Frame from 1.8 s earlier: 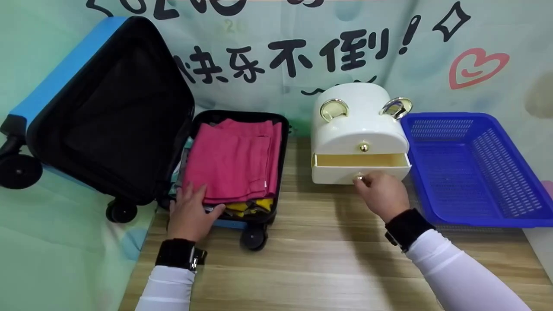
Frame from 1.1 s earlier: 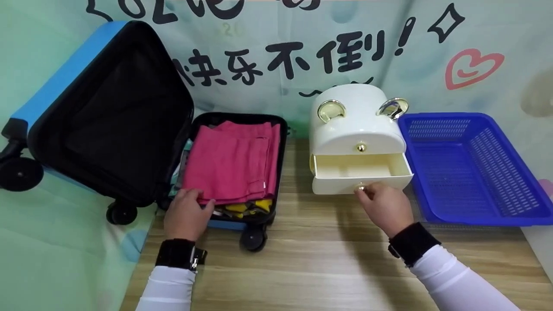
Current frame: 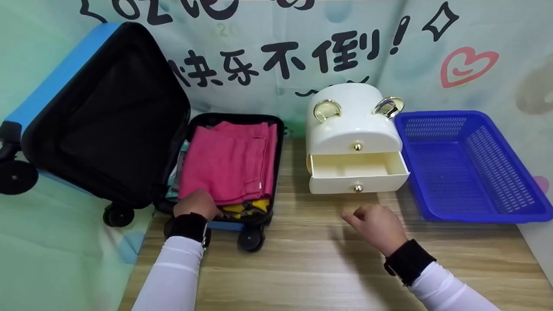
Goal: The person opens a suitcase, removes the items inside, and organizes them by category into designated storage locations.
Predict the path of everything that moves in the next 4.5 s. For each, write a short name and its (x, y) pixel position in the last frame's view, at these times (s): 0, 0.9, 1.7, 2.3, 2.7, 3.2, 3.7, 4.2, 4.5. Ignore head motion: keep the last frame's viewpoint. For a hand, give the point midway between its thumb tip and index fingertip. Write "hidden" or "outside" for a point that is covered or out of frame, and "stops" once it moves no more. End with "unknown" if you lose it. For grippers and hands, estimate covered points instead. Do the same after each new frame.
small round blue and white tin: hidden (216, 203) (283, 201) (292, 207) (330, 177) (365, 165) (367, 165) (364, 163) (362, 164)
left hand: (216, 208) (214, 196) (281, 196) (290, 196) (261, 183) (230, 184) unknown
right hand: (345, 213) (334, 207) (292, 205) (299, 201) (334, 173) (367, 162) stops

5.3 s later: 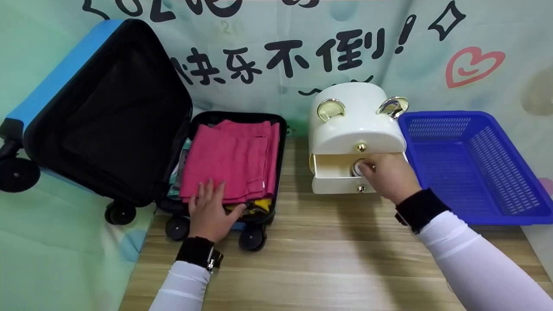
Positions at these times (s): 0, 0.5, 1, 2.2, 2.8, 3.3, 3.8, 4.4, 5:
white drawer with gold knob: (358, 179) (360, 178) (360, 175) (356, 158) stops
right hand: (359, 164) (346, 185) (343, 184) (337, 163) (336, 161) (347, 160) (349, 159) (348, 157) (357, 161)

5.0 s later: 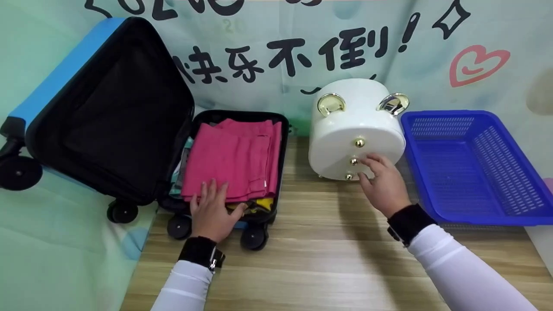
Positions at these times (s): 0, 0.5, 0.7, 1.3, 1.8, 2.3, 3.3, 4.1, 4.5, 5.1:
blue plastic basket: (474, 167) (474, 167) (474, 167) (474, 167) (466, 172) (458, 171) stops
right hand: (359, 160) (422, 163) (431, 170) (426, 176) (413, 181) (389, 177) (265, 164) (251, 158) (247, 163) (246, 151)

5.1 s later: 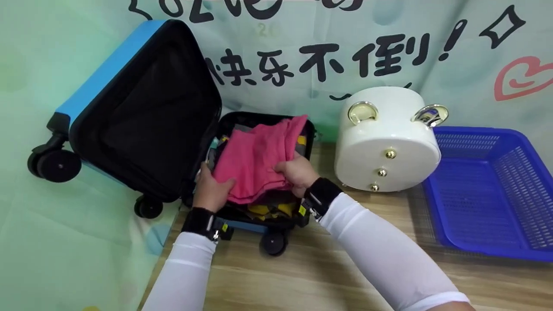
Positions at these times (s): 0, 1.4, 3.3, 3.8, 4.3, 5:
folded pink garment: (257, 160) (418, 141) hidden hidden (492, 193) (495, 195)
gray and yellow camouflage garment: (268, 207) (268, 207) (268, 207) (268, 172) (265, 173) (262, 173)
left hand: (217, 162) (355, 140) (237, 173) (219, 169) (214, 166) (220, 167)
right hand: (272, 155) (469, 156) unknown

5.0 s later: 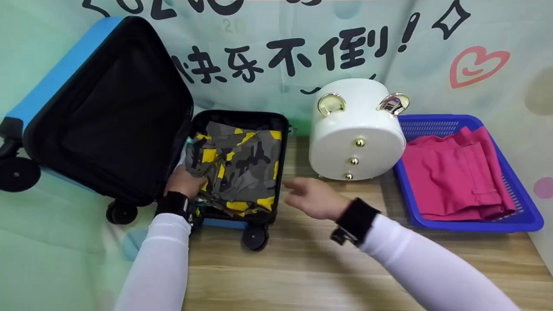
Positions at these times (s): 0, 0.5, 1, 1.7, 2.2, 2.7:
gray and yellow camouflage garment: (235, 168) (237, 165) (235, 159) (221, 152) (215, 155) (255, 152)
left hand: (195, 167) (205, 161) (197, 150) (196, 136) (182, 141) (213, 171)
right hand: (283, 184) (258, 168) (262, 166) (251, 151) (253, 158) (312, 145)

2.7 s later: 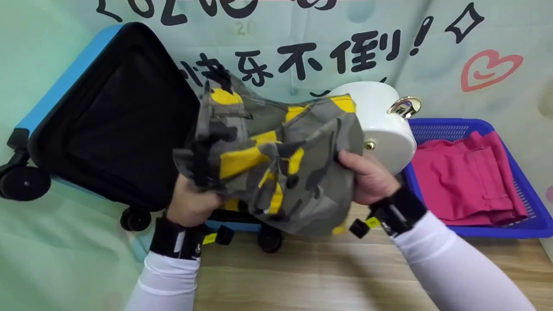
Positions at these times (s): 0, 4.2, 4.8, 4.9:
gray and yellow camouflage garment: (272, 155) (475, 176) (487, 174) (487, 173)
right hand: (325, 149) (510, 143) (450, 177) (447, 180)

